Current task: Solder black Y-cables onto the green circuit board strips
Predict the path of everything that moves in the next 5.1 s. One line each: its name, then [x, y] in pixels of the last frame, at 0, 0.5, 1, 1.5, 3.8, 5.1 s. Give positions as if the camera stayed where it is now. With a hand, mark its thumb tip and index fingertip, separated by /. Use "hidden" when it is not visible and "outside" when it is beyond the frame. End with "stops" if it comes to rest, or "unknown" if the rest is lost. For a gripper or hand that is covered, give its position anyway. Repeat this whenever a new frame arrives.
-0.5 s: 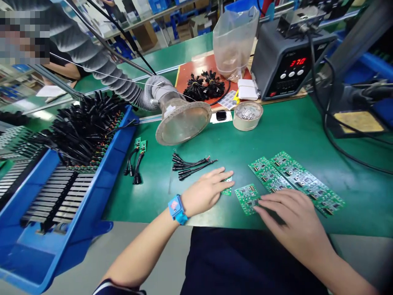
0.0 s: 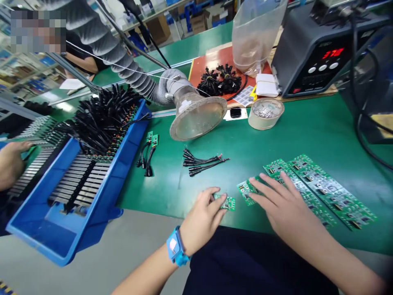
small green circuit board: [226, 202] [247, 200] [261, 206] [266, 204] stops
short green circuit board strip: [248, 191] [247, 181] [252, 182] stops
black Y-cable: [207, 167] [207, 167] [216, 163] [243, 203] [226, 190] [226, 191]
black soldering iron: outside outside outside outside [299, 208] [286, 198]
left hand: [225, 211]/[228, 196] [247, 208]/[247, 197] [219, 166]/[218, 162] [250, 193]/[247, 197] [241, 185]/[240, 187] [242, 184]/[240, 186]
right hand: [263, 203]/[248, 197] [254, 192]/[242, 183] [271, 202]/[251, 200] [261, 184]/[255, 182] [300, 221]/[310, 234] [291, 214]/[297, 219]

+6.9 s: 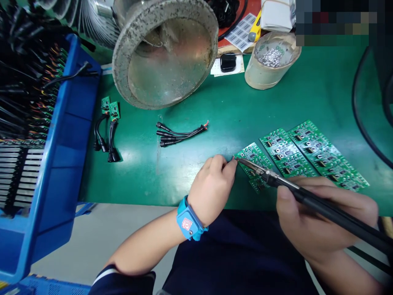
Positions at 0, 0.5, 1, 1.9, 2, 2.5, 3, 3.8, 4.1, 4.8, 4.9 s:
black Y-cable: [228, 163] [229, 164] [229, 163] [230, 162] [229, 162] [223, 160] [230, 166] [222, 169] [221, 168] stops
black soldering iron: [319, 206] [319, 201] [329, 193] [322, 186] [321, 185] [305, 195] [306, 195] [318, 223] [312, 223] [321, 206] [321, 207]
left hand: [232, 170]/[234, 163] [235, 171]/[233, 164] [233, 171]/[232, 164] [235, 171]/[234, 164] [235, 171]/[235, 163] [230, 165]/[231, 162] [239, 164]/[234, 161] [234, 162]/[234, 158] stops
right hand: [275, 189]/[299, 200] [274, 187]/[302, 190] [288, 185]/[311, 178] unknown

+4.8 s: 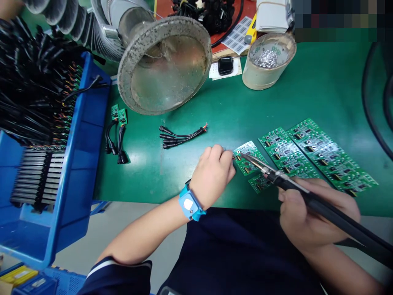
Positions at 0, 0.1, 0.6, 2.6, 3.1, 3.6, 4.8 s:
black Y-cable: [217, 166] [218, 166] [220, 164] [221, 162] [219, 165] [201, 170] [201, 170]
black Y-cable: [184, 139] [184, 139] [184, 139] [184, 139] [184, 139] [183, 126] [242, 203]
black soldering iron: [316, 204] [316, 206] [313, 221] [306, 224] hidden hidden [317, 180]
left hand: [232, 161]/[231, 158] [233, 161]/[232, 158] [231, 163]/[234, 161] [233, 160]/[230, 162] [235, 162]/[230, 158] [192, 138]/[194, 129] [263, 190]/[257, 194]
right hand: [283, 193]/[297, 183] [282, 192]/[295, 181] [274, 199]/[283, 194] [266, 204]/[274, 198] unknown

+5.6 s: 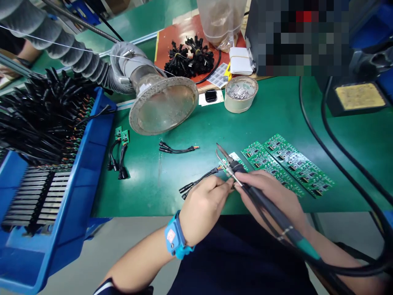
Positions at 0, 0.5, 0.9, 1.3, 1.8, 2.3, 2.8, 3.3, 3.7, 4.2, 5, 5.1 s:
black Y-cable: [230, 184] [210, 178] [214, 187] [216, 186] [216, 185] [216, 185] [217, 185] [217, 185] [218, 183] stops
black soldering iron: [265, 206] [295, 205] [294, 226] [285, 228] [283, 227] [285, 220] [283, 220] [285, 214] [287, 209] [284, 210] [299, 195] [291, 191]
left hand: [232, 191]/[238, 188] [220, 181]/[214, 172] [222, 187]/[221, 181] [223, 185]/[222, 180] [223, 184]/[221, 179] [223, 184]/[221, 179] [224, 185]/[221, 180] [224, 185]/[221, 179] [224, 186]/[227, 177] stops
right hand: [242, 190]/[236, 175] [266, 197]/[270, 180] [267, 213]/[267, 201] [256, 211]/[255, 207] [255, 211]/[255, 210] [259, 209]/[258, 204] [255, 207]/[256, 205] unknown

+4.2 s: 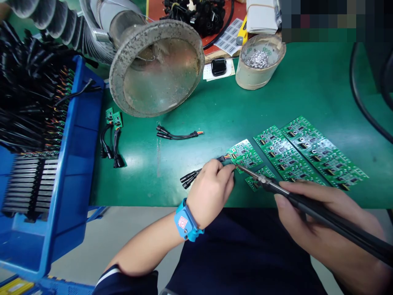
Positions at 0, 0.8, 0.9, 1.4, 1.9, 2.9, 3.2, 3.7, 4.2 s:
short green circuit board strip: [244, 155] [244, 155] [244, 155] [237, 152] [234, 152] [235, 149] stops
black Y-cable: [225, 172] [226, 169] [227, 173] [210, 178] [215, 164] stops
black soldering iron: [316, 211] [334, 192] [324, 188] [293, 179] [284, 182] [312, 225] [304, 223] [308, 216] [311, 215]
left hand: [233, 176]/[235, 166] [234, 175]/[233, 168] [235, 177]/[235, 165] [226, 171]/[229, 167] stops
right hand: [275, 197]/[280, 186] [299, 190]/[313, 175] [288, 181]/[297, 163] [259, 166]/[265, 148] [254, 167]/[256, 150] [272, 205]/[276, 191] [267, 199]/[265, 189] [272, 197]/[274, 188] [274, 198]/[275, 187]

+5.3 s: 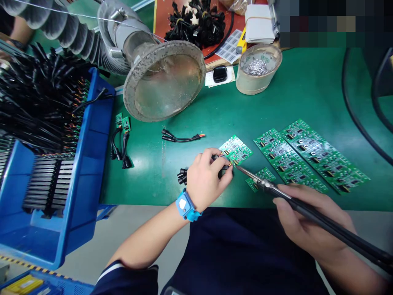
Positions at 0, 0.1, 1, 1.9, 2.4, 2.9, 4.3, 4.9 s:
black Y-cable: [220, 171] [220, 172] [221, 171] [221, 171] [222, 171] [203, 169] stops
black Y-cable: [183, 139] [183, 139] [183, 139] [183, 139] [183, 139] [187, 140] [250, 217] [241, 197]
black soldering iron: [312, 214] [310, 213] [306, 217] [306, 215] [318, 215] [314, 203] [309, 174] [322, 198]
left hand: [231, 167]/[228, 165] [231, 167]/[228, 165] [229, 167]/[228, 165] [229, 167]/[227, 164] [229, 167]/[227, 164] [198, 140]/[195, 132] [258, 180]/[260, 188] [248, 174]/[243, 176]
right hand: [276, 199]/[280, 187] [275, 199]/[278, 188] [273, 200]/[272, 192] [275, 202]/[275, 191] [285, 204]/[290, 191] [281, 194]/[296, 181] [266, 177]/[282, 149] [275, 182]/[295, 165]

